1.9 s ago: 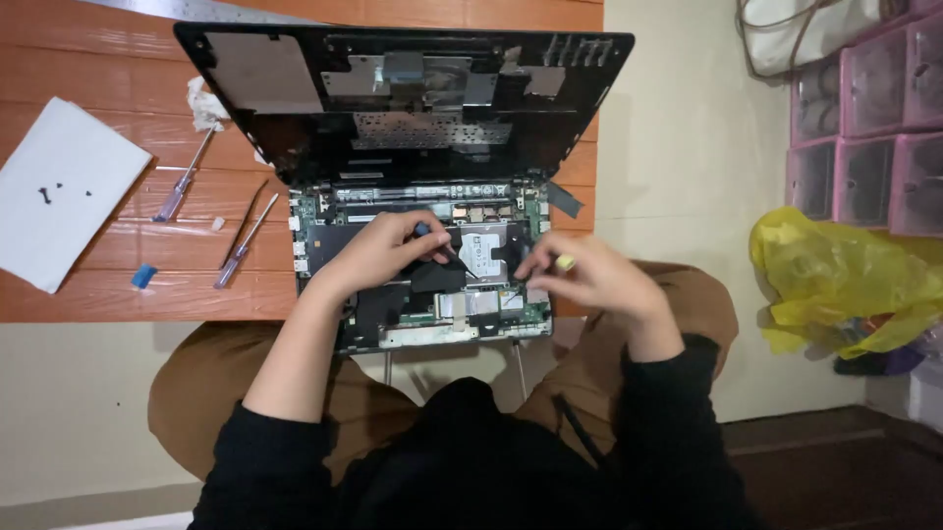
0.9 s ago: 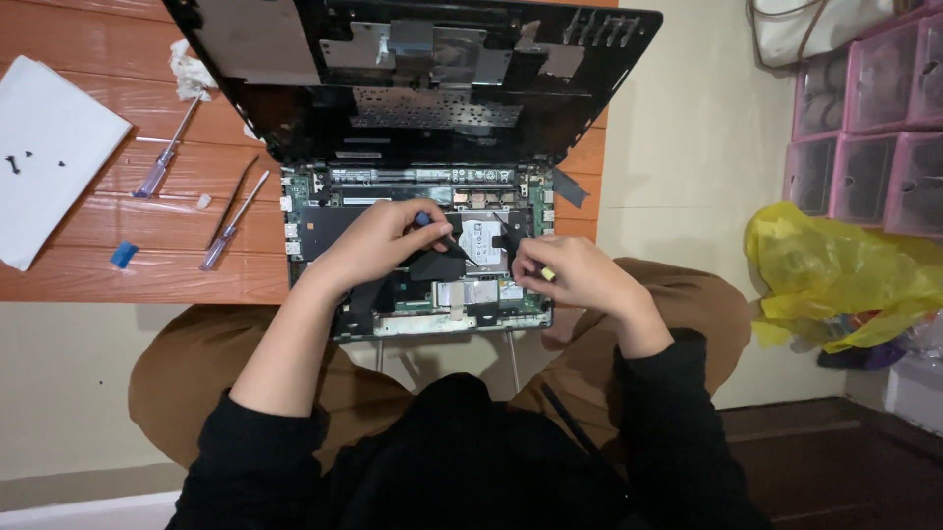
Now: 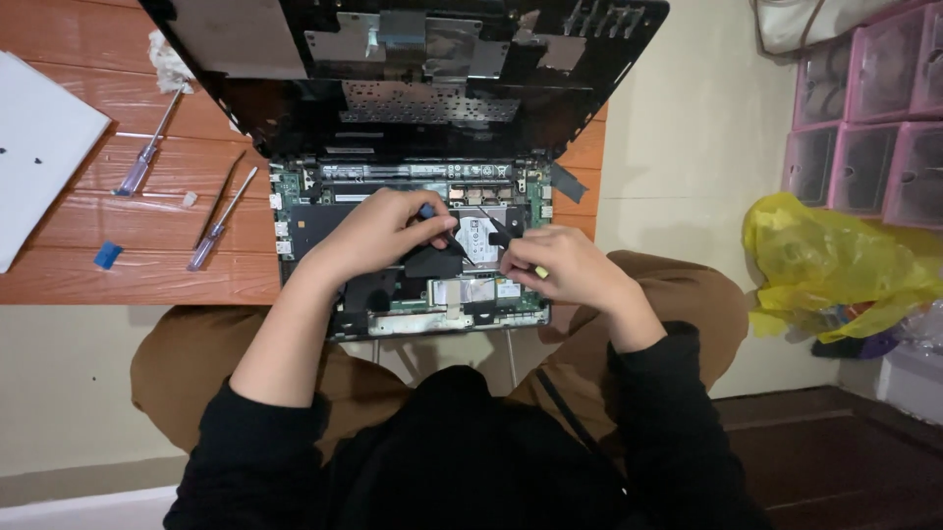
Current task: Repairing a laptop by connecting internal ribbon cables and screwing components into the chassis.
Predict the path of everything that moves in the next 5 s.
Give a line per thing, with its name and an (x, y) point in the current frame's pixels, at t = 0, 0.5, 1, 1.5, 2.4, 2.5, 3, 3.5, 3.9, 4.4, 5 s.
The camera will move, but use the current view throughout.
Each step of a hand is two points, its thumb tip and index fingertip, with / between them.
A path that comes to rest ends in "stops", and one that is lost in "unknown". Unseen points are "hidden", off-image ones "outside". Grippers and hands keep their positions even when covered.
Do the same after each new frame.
black screwdriver with blue cap: (446, 234) (450, 237) (459, 243) (458, 240) (458, 241) (459, 242) (458, 242) (458, 243) (454, 242) (474, 240) (476, 242)
black screwdriver with yellow cap: (514, 246) (530, 243) (523, 241) (516, 242) (520, 245) (530, 242) (513, 256) (503, 252) (503, 248) (571, 262) (548, 255)
left hand: (448, 223)/(448, 230) (452, 225)/(450, 230) (460, 231)/(462, 235) (458, 227)/(459, 232) (458, 229)/(462, 233) (457, 227)/(460, 231) (458, 228)/(460, 234) (456, 230)/(458, 235) (454, 230)/(458, 236) (472, 233)/(475, 233) (474, 231)/(475, 235)
right hand: (510, 274)/(533, 274) (522, 257)/(520, 254) (508, 252)/(535, 258) (502, 262)/(530, 268) (512, 253)/(519, 260) (521, 243)/(531, 255) (508, 267)/(515, 275) (529, 263)/(504, 268) (517, 266)/(512, 270) (567, 261)/(540, 274) (542, 260)/(524, 273)

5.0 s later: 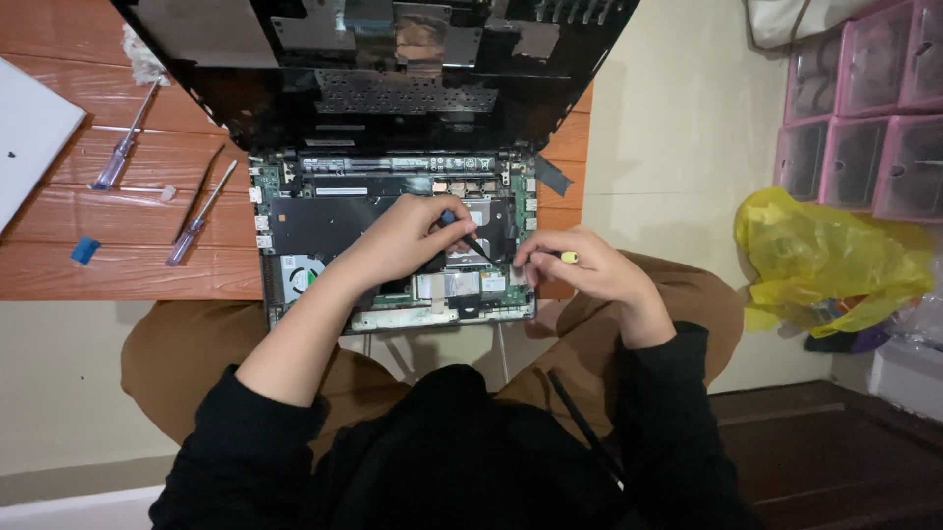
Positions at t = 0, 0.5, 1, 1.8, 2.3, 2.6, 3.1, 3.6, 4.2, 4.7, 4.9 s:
black screwdriver with yellow cap: (541, 250) (542, 250) (541, 248) (564, 246) (547, 254) (532, 257) (540, 242) (534, 266) (552, 237) (541, 233) (539, 237)
right hand: (535, 255)/(517, 269) (536, 251)/(530, 273) (534, 251)/(526, 274) (533, 264)/(540, 259) (521, 276)/(534, 267) (504, 287)/(518, 272) (522, 270)/(525, 258) (517, 286)/(526, 275) (519, 260)/(537, 258) stops

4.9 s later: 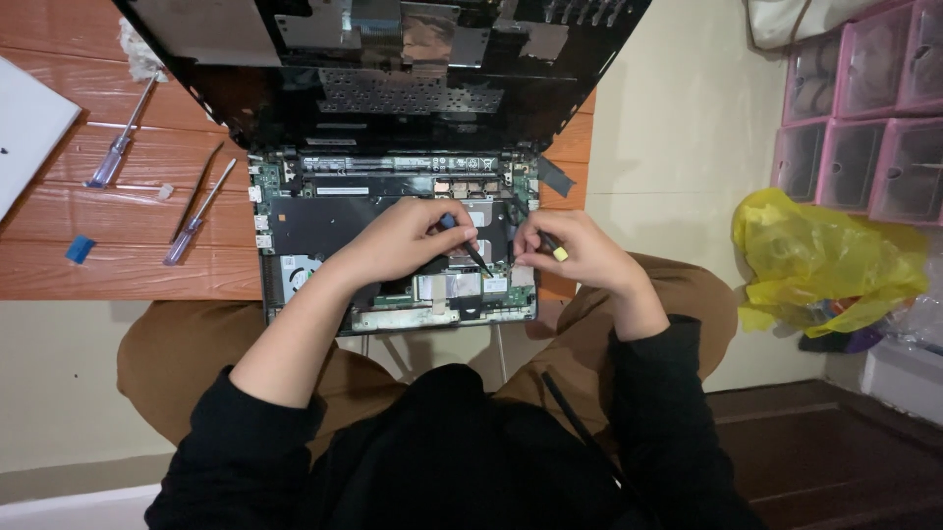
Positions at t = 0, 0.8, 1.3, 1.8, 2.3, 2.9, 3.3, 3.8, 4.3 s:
black screwdriver with yellow cap: (539, 236) (525, 254) (543, 244) (539, 248) (535, 248) (536, 249) (536, 249) (524, 256) (519, 256)
right hand: (518, 262)/(538, 252) (504, 271)/(528, 267) (528, 261)/(554, 262) (533, 255)/(545, 266) (532, 253)/(545, 267) (530, 255)/(538, 266) (532, 261)/(547, 265) (510, 273)/(538, 271) (510, 275)/(529, 270)

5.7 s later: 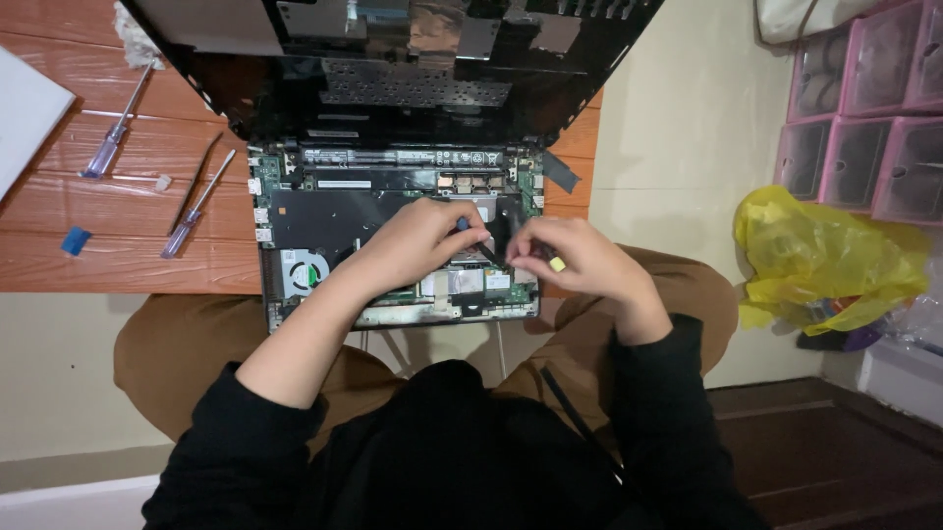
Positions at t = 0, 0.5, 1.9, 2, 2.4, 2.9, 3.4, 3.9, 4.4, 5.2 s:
black screwdriver with yellow cap: (536, 246) (556, 251) (544, 258) (545, 258) (542, 267) (538, 275) (523, 274) (550, 275) (537, 273) (539, 272)
right hand: (514, 267)/(529, 263) (556, 233)/(532, 264) (536, 248)/(516, 271) (536, 249)/(516, 272) (532, 256)/(516, 277) (525, 263)/(509, 279) (512, 270)/(504, 280) (518, 276)/(527, 276) (508, 271)/(524, 272) (510, 256)/(527, 270)

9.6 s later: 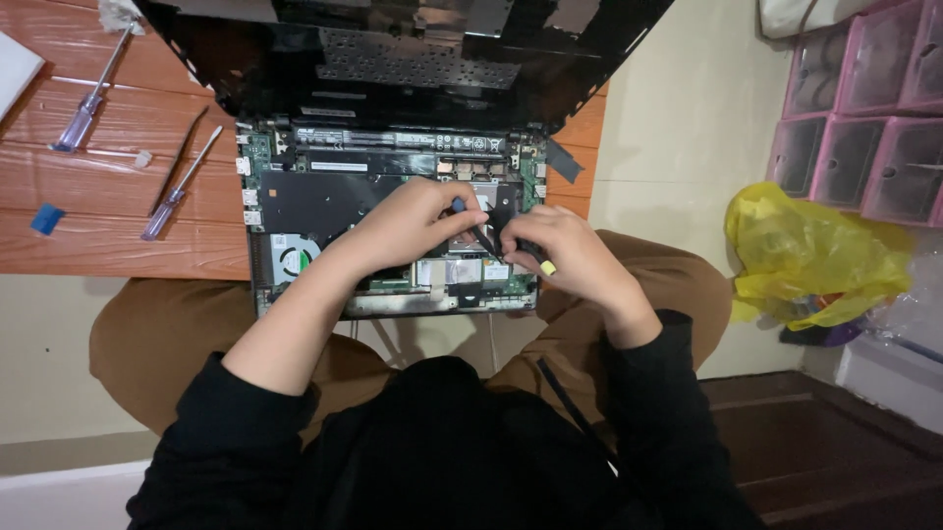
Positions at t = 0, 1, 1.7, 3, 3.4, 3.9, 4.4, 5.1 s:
black screwdriver with yellow cap: (526, 247) (526, 250) (523, 251) (528, 244) (526, 245) (519, 252) (517, 257) (557, 239)
right hand: (503, 257)/(511, 251) (501, 259)/(512, 252) (498, 257)/(513, 248) (507, 255)/(518, 246) (507, 256)/(517, 248) (506, 252)/(513, 252) (518, 245)/(513, 251) (564, 212)/(542, 229)

